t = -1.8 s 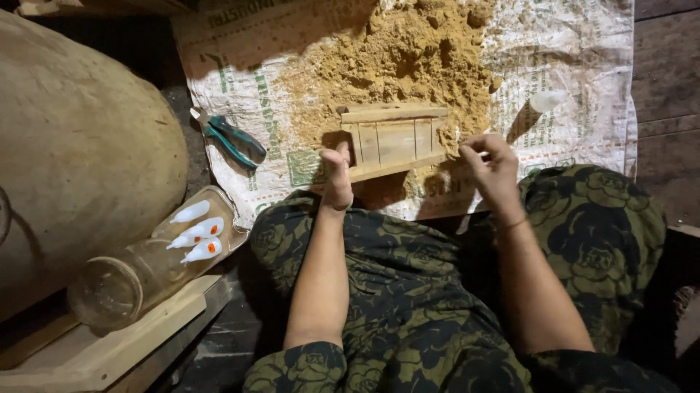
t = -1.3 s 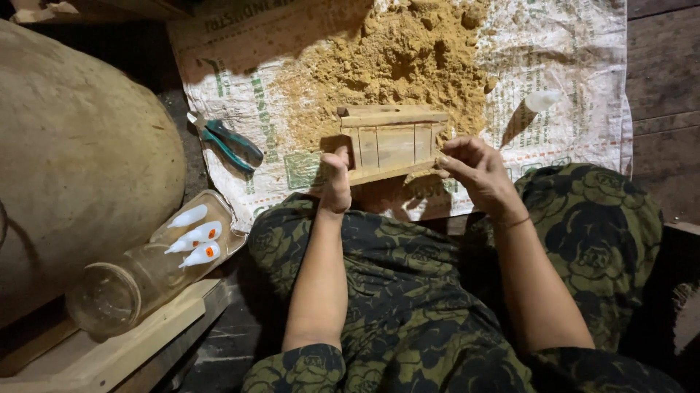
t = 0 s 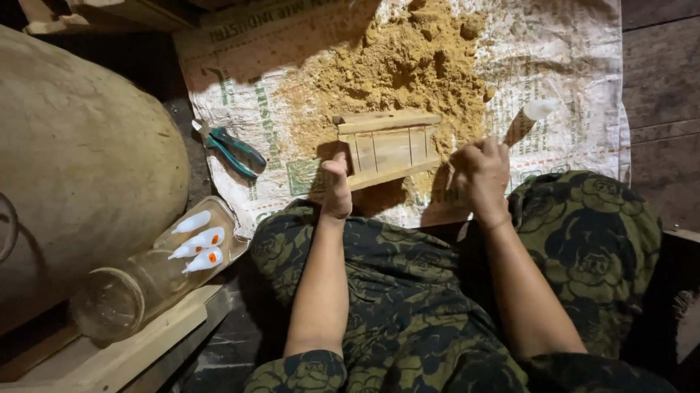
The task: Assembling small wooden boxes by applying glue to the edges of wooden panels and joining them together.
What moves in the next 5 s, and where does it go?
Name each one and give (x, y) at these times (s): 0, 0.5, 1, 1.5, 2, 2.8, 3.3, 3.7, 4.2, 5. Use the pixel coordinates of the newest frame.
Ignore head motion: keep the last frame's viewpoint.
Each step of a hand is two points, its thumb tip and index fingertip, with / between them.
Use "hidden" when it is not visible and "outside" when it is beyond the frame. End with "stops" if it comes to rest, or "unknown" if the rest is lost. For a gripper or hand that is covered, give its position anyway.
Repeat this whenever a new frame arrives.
left hand: (339, 168)/(333, 145) (349, 172)/(337, 151) (344, 172)/(342, 154) (340, 165)/(340, 147) (343, 167)/(335, 145) (350, 175)/(344, 158) (352, 172)/(348, 154) (365, 164)/(355, 144) (358, 167)/(356, 151) (349, 167)/(348, 149)
right hand: (453, 160)/(458, 157) (432, 168)/(448, 153) (430, 173)/(450, 151) (441, 160)/(452, 145) (455, 163)/(460, 154) (434, 168)/(447, 146) (455, 160)/(461, 159) (423, 169)/(415, 166) (433, 177)/(418, 174) (433, 174)/(413, 172)

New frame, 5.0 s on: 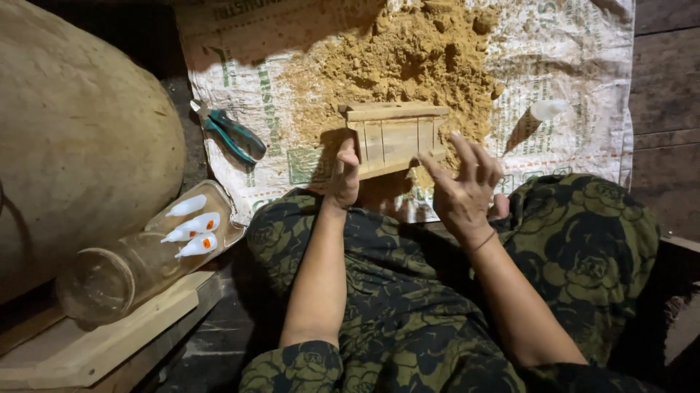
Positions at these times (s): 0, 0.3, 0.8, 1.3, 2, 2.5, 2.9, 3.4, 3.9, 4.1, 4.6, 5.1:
left hand: (353, 155)/(353, 136) (360, 155)/(352, 134) (356, 159)/(353, 140) (355, 141)/(364, 126) (357, 157)/(354, 136) (361, 151)/(360, 127) (346, 153)/(364, 135) (359, 149)/(363, 129) (356, 145)/(352, 119) (362, 144)/(360, 121) (349, 146)/(361, 127) (343, 147)/(361, 131)
right hand: (443, 165)/(423, 162) (452, 167)/(430, 161) (445, 169)/(424, 161) (465, 152)/(468, 156) (421, 168)/(412, 166) (412, 177)/(399, 170) (464, 153)/(468, 155) (399, 159)/(401, 163) (396, 173)/(383, 164) (393, 178)/(376, 166) (469, 155)/(473, 147) (461, 140)/(465, 148)

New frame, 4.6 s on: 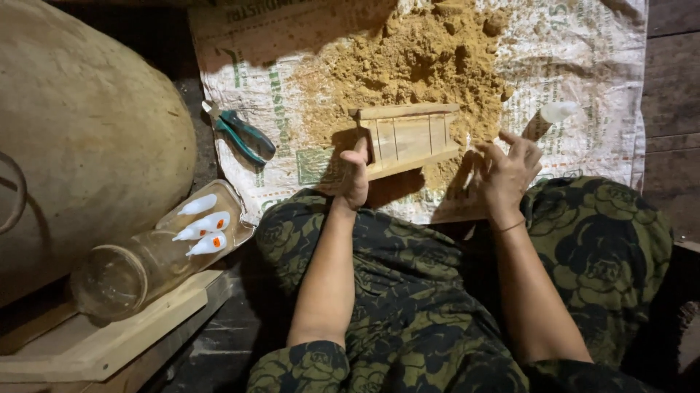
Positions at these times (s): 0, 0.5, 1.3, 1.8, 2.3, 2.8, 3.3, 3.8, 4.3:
small white glue bottle: (558, 111) (558, 111) (558, 111) (558, 111) (558, 111) (558, 111) (566, 110) (445, 177) (394, 196)
left hand: (357, 148)/(368, 130) (350, 150)/(368, 134) (350, 128)/(368, 112) (357, 139)/(379, 114) (355, 143)/(379, 115) (357, 152)/(369, 131) (357, 159)/(366, 139) (349, 156)/(361, 139) (352, 147)/(366, 127)
right hand: (476, 158)/(480, 150) (467, 144)/(471, 151) (378, 186)/(366, 178) (392, 186)/(375, 176) (386, 181)/(369, 176) (455, 170)/(458, 163) (552, 110)/(563, 112) (435, 183)/(446, 169) (399, 198)/(399, 190)

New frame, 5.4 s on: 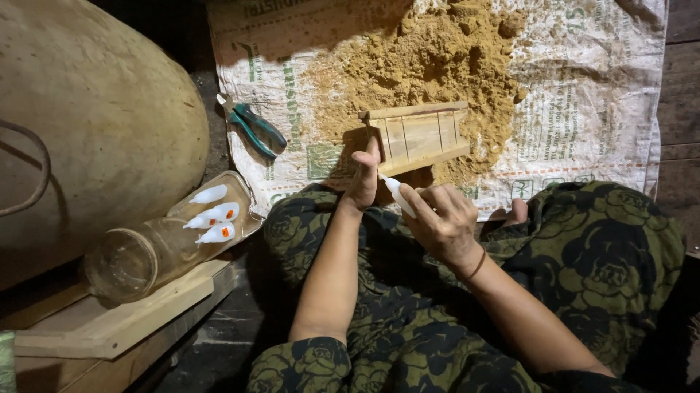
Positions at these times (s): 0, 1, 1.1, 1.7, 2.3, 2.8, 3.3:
small white glue bottle: (400, 194) (411, 189) (413, 189) (430, 188) (445, 185) (453, 182) (465, 179)
left hand: (369, 143)/(384, 119) (363, 151)/(376, 132) (360, 150)/(377, 129) (365, 152)/(376, 133) stops
right hand: (402, 201)/(403, 192) (414, 196)/(411, 190) (417, 194)/(414, 190) (429, 190)/(427, 186) (443, 189)/(442, 184) (451, 186)/(451, 180) (463, 181)/(463, 175)

